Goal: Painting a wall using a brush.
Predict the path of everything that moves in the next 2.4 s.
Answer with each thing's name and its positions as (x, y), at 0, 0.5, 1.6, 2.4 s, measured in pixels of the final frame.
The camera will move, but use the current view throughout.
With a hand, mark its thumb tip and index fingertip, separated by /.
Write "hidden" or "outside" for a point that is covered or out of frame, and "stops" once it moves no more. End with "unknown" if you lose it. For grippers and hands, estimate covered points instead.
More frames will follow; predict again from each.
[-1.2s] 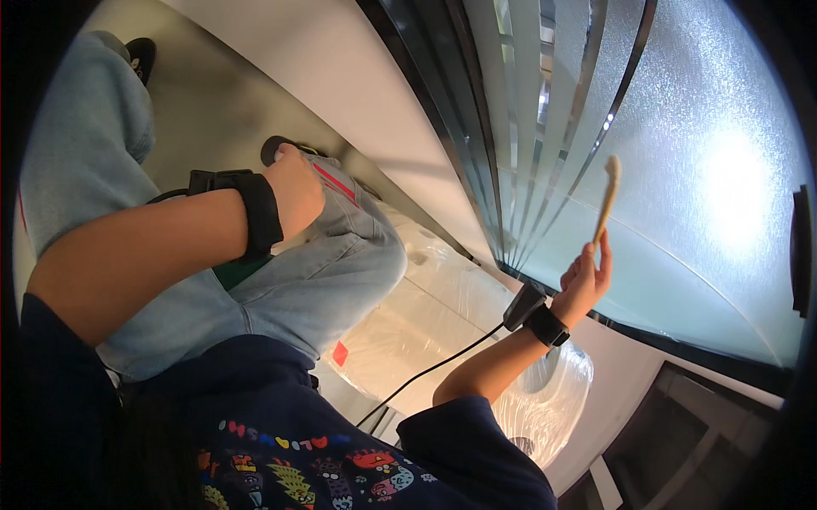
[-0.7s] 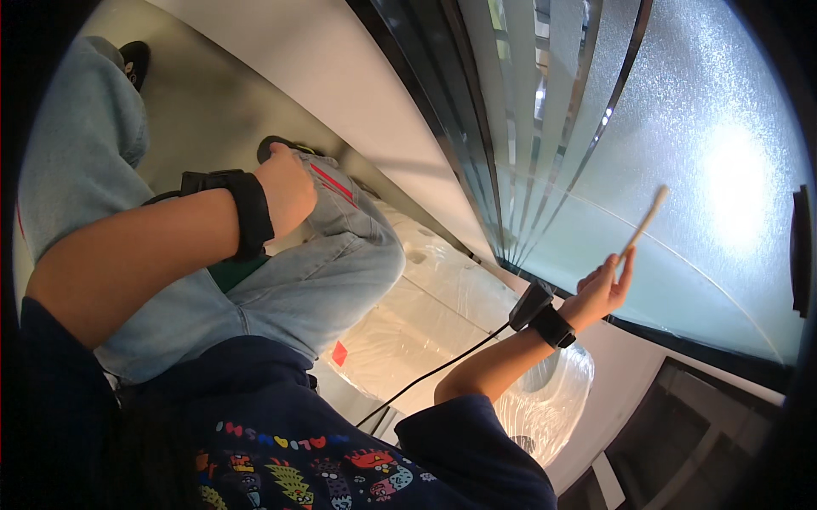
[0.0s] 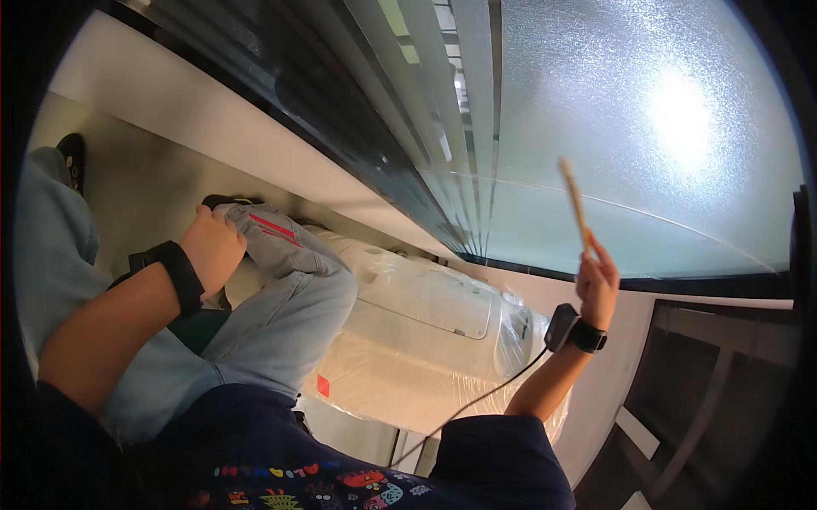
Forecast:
wooden-handled paintbrush: (576, 204) (578, 201) (473, 203) (355, 213)
left hand: (222, 251)/(224, 238) (219, 250)/(221, 236) (208, 243)/(214, 222) (323, 257)/(350, 241)
right hand: (594, 247)/(599, 229) (581, 243)/(588, 227) (465, 249)/(477, 229) (326, 298)/(343, 258)

